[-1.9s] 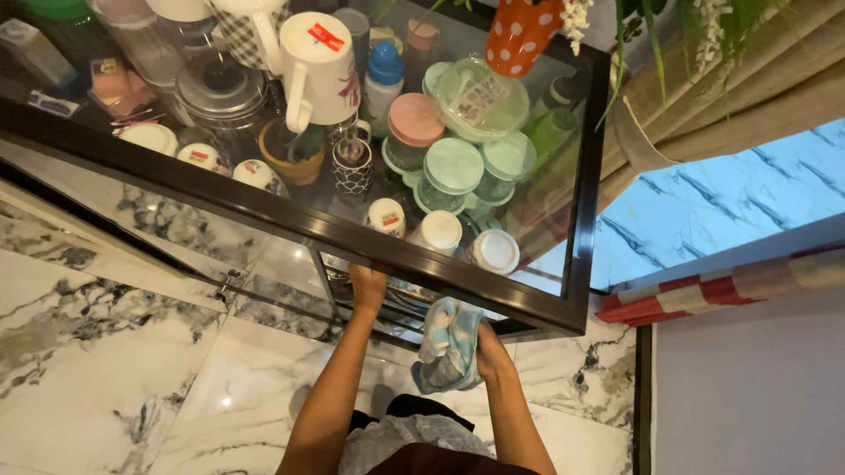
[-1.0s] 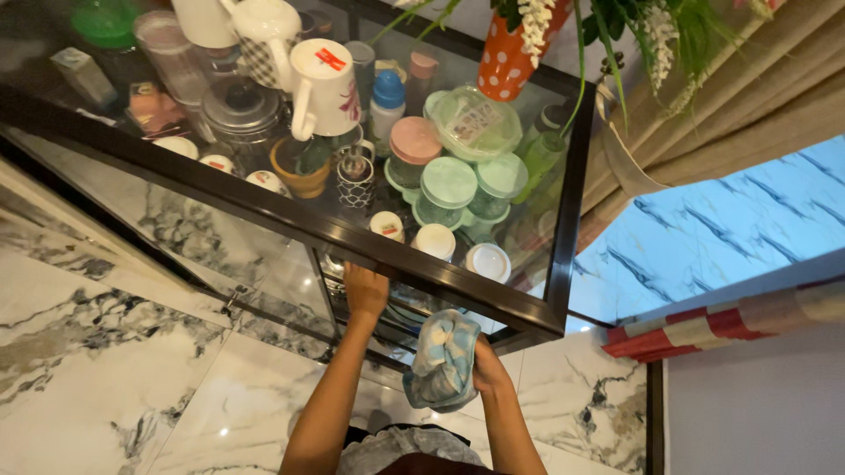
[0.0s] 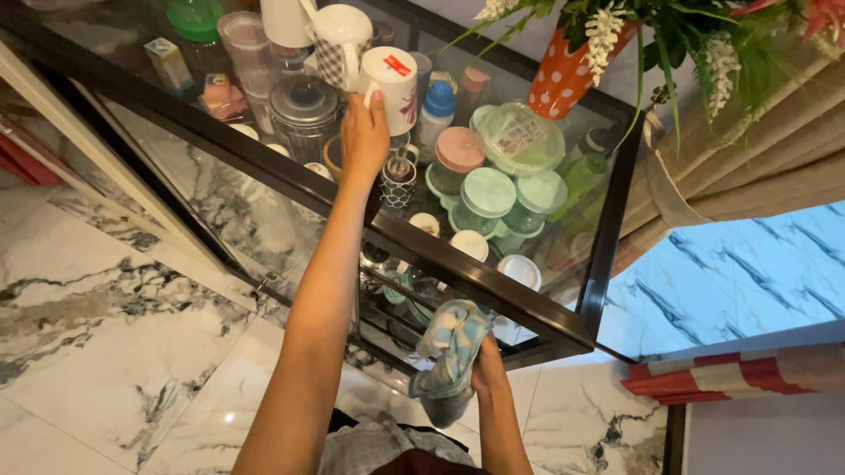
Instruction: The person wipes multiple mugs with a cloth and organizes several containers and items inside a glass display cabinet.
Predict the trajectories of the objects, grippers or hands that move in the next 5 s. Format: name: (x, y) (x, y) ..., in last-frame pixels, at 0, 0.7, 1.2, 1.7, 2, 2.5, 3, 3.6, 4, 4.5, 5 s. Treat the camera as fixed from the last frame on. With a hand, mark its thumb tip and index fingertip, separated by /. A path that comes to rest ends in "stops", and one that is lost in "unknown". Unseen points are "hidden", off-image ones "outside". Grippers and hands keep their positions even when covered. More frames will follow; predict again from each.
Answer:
blue patterned cloth: (448, 356) (458, 307) (451, 320) (367, 391) (355, 420) outside outside outside (413, 405) (439, 350) (431, 336)
white floral mug with red sticker: (389, 88) (403, 284) (416, 376) (415, 320) (377, 360) (271, 433) outside (303, 426) (388, 334) (405, 270) (399, 238)
left hand: (377, 94)/(367, 101) (356, 284)/(357, 293) (385, 332)/(401, 337) (354, 305)/(376, 317) (326, 337)/(335, 357) (242, 439)/(247, 434) outside (262, 407)/(291, 424) (372, 349)/(381, 357) (405, 293)/(406, 289) (400, 270)/(399, 265)
right hand: (473, 324)/(461, 314) (433, 333)/(449, 300) (439, 337)/(426, 319) (401, 342)/(408, 317) (368, 351)/(371, 322) outside/(325, 441) outside/(298, 446) (345, 432)/(327, 417) (460, 373)/(445, 358) (455, 303)/(447, 302) (444, 287)/(436, 281)

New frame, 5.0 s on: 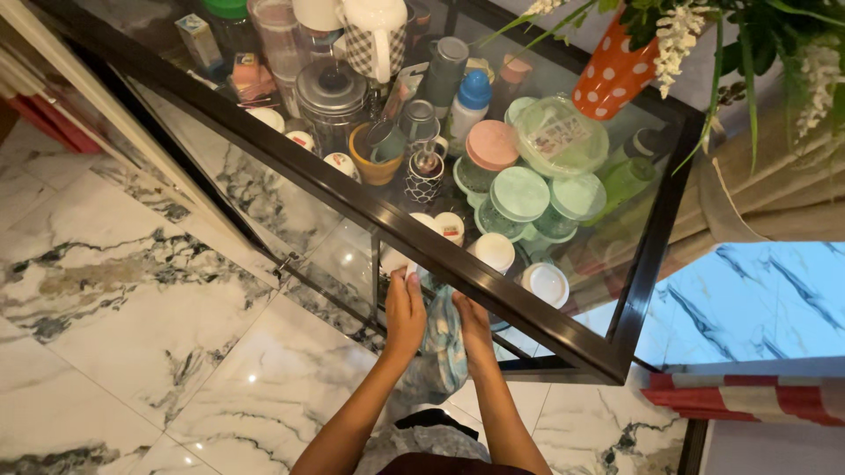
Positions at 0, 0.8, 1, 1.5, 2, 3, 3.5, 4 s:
blue patterned cloth: (442, 343) (453, 351) (456, 353) (460, 350) (460, 348) (452, 328) (437, 317) (454, 338)
white floral mug with red sticker: (412, 244) (390, 196) (383, 191) (382, 190) stops
small patterned mug with red sticker: (449, 227) (449, 227) (449, 227) (449, 227) (449, 227) (420, 200) (419, 207) (419, 207)
plain cream mug: (492, 252) (492, 252) (492, 252) (492, 252) (492, 252) (492, 252) (466, 219) (457, 224)
left hand: (413, 276)/(413, 270) (408, 244)/(402, 232) (404, 235)/(406, 233) (401, 226)/(397, 223) (412, 229)/(404, 223) (416, 234)/(404, 221) (421, 233)/(392, 219) (444, 258)/(429, 241)
right hand: (459, 293)/(453, 285) (470, 298)/(469, 289) (475, 300)/(471, 293) (478, 300)/(472, 297) (477, 299)/(465, 305) (456, 270)/(468, 259) (437, 258)/(443, 243) (463, 287)/(477, 273)

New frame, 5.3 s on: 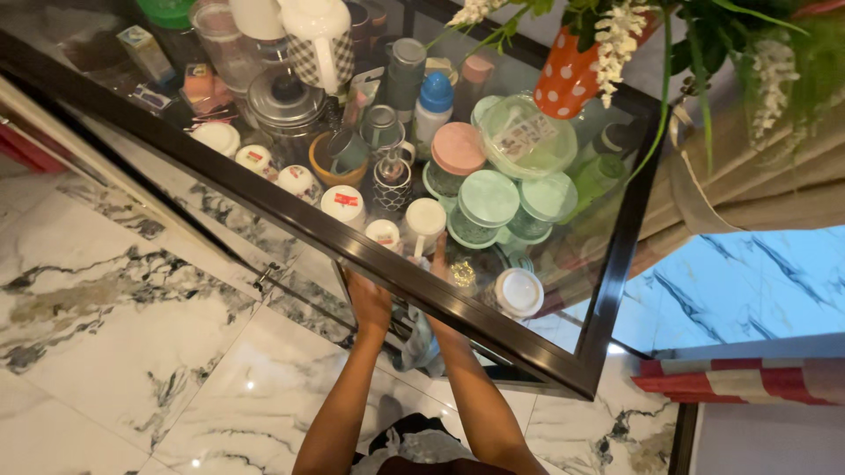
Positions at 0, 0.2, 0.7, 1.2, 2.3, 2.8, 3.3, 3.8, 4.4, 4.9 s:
blue patterned cloth: (420, 343) (416, 343) (424, 352) (439, 382) (394, 357) (374, 311) (342, 306) (318, 318) (271, 406) (294, 380)
grey checkered mug: (318, 42) (318, 42) (318, 42) (318, 42) (318, 42) (313, 21) (346, 36) (339, 200) (312, 357) (323, 294)
plain cream mug: (425, 220) (422, 214) (413, 200) stops
checkered mug with white base: (518, 293) (518, 293) (518, 293) (510, 285) (416, 257) stops
left hand: (384, 266)/(370, 250) (386, 268)/(369, 252) (394, 270)/(371, 250) (447, 299)/(442, 279) (389, 294)/(385, 275) (319, 54)/(295, 37) (358, 51)/(369, 68) (277, 185)/(300, 205) (291, 303)/(296, 316) (273, 274)/(292, 285)
right hand: (413, 261)/(446, 231) (409, 250)/(443, 224) (440, 301)/(460, 280) (478, 322)/(489, 318) (406, 316)/(429, 302) (419, 302)/(443, 297) (405, 322)/(437, 310) (344, 346)/(392, 322) (346, 332)/(337, 311) (333, 398)/(342, 380)

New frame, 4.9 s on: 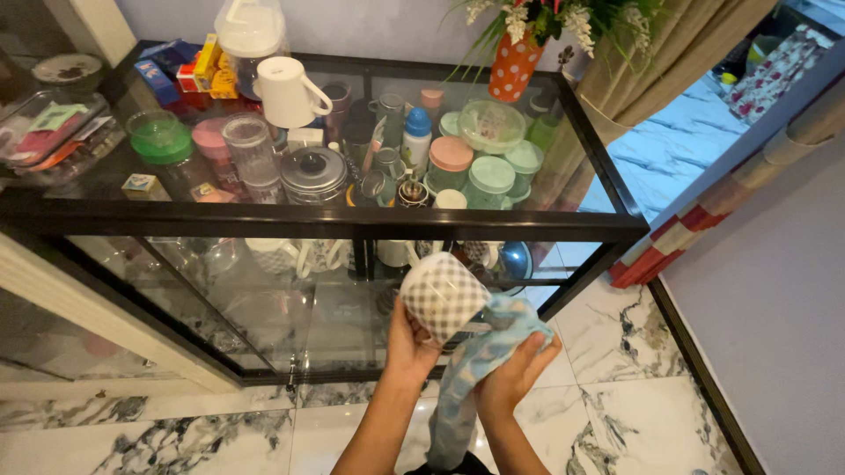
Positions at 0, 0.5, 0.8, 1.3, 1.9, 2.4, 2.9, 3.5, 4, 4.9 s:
blue patterned cloth: (482, 354) (424, 386) (430, 418) (497, 391) outside outside outside (623, 452) outside outside
grey checkered mug: (444, 297) (446, 334) (395, 352) (471, 394) outside outside (552, 469) outside (541, 444) (565, 441)
left hand: (404, 298)/(425, 297) (403, 311)/(410, 326) (347, 319)/(357, 319) (451, 367)/(447, 368) (591, 468)/(583, 468) outside (539, 451)/(563, 447) (518, 457)/(541, 443) (490, 459)/(521, 450) (519, 462)/(544, 461)
right hand: (526, 338)/(518, 328) (437, 312)/(429, 308) (397, 356)/(384, 356) (523, 351)/(507, 338) outside outside outside/(629, 446) outside/(591, 449) outside/(631, 465) outside/(650, 465)

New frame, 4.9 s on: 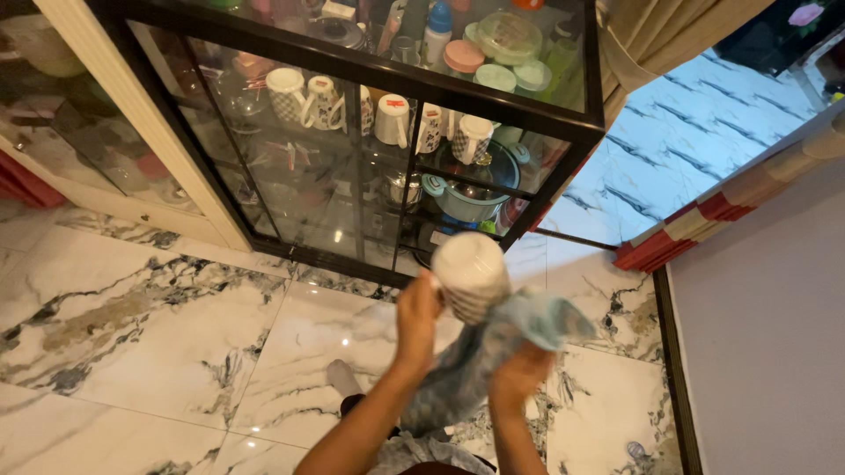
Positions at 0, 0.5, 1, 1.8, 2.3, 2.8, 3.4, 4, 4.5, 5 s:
blue patterned cloth: (495, 350) (489, 277) (484, 288) (459, 201) (454, 241) (511, 236) (509, 222) (509, 198) (453, 198) (448, 162)
grey checkered mug: (470, 277) (512, 324) (446, 224) (424, 182) (494, 177) (540, 146) (540, 148) (541, 137) stops
left hand: (426, 279)/(448, 289) (473, 291)/(457, 322) (403, 209)/(415, 229) (416, 172)/(414, 191) (482, 190)/(483, 203) (526, 174)/(526, 179) (525, 162)/(524, 163) (503, 173)/(507, 173) outside outside
right hand: (531, 325)/(526, 300) (542, 280)/(524, 271) (535, 254)/(516, 243) (482, 209)/(477, 202) (487, 210)/(494, 199) (520, 208)/(523, 202) (530, 199)/(537, 182) (527, 185)/(526, 169) (494, 168)/(494, 164) (467, 159)/(487, 160)

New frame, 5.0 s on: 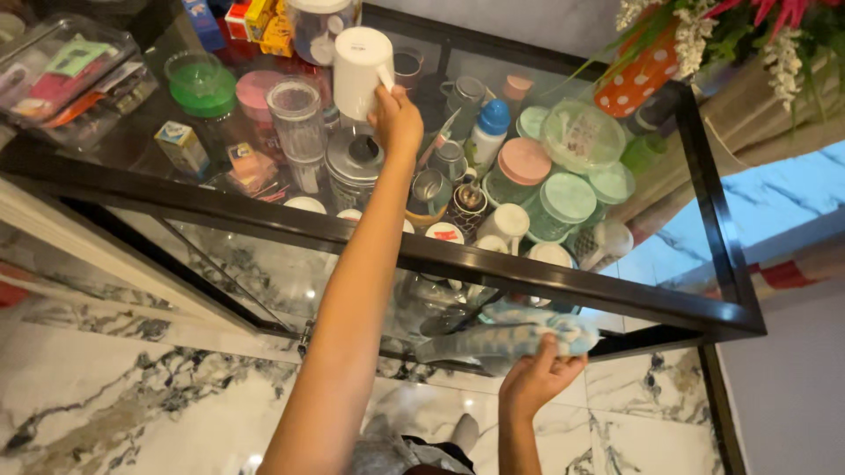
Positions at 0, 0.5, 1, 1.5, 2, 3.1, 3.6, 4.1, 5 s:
blue patterned cloth: (518, 335) (535, 312) (548, 271) (452, 376) hidden (527, 360) (528, 374) (580, 363) outside
white mug with pink flower: (363, 73) (474, 188) (504, 319) (450, 276) (514, 332) (476, 342) (488, 358) (517, 399) (628, 420)
left hand: (401, 86)/(391, 87) (436, 195)/(448, 205) (463, 297)/(459, 311) (424, 258)/(447, 257) (460, 270)/(480, 292) (466, 301)/(454, 318) (464, 309)/(444, 328) (525, 343)/(518, 365) (608, 354)/(616, 385)
right hand: (546, 339)/(570, 335) (579, 310)/(597, 306) (563, 275)/(553, 250) (502, 320)/(492, 308) (510, 313)/(497, 300) (507, 375)/(503, 356) (525, 413)/(516, 392) (575, 378)/(544, 359) (636, 411)/(605, 394)

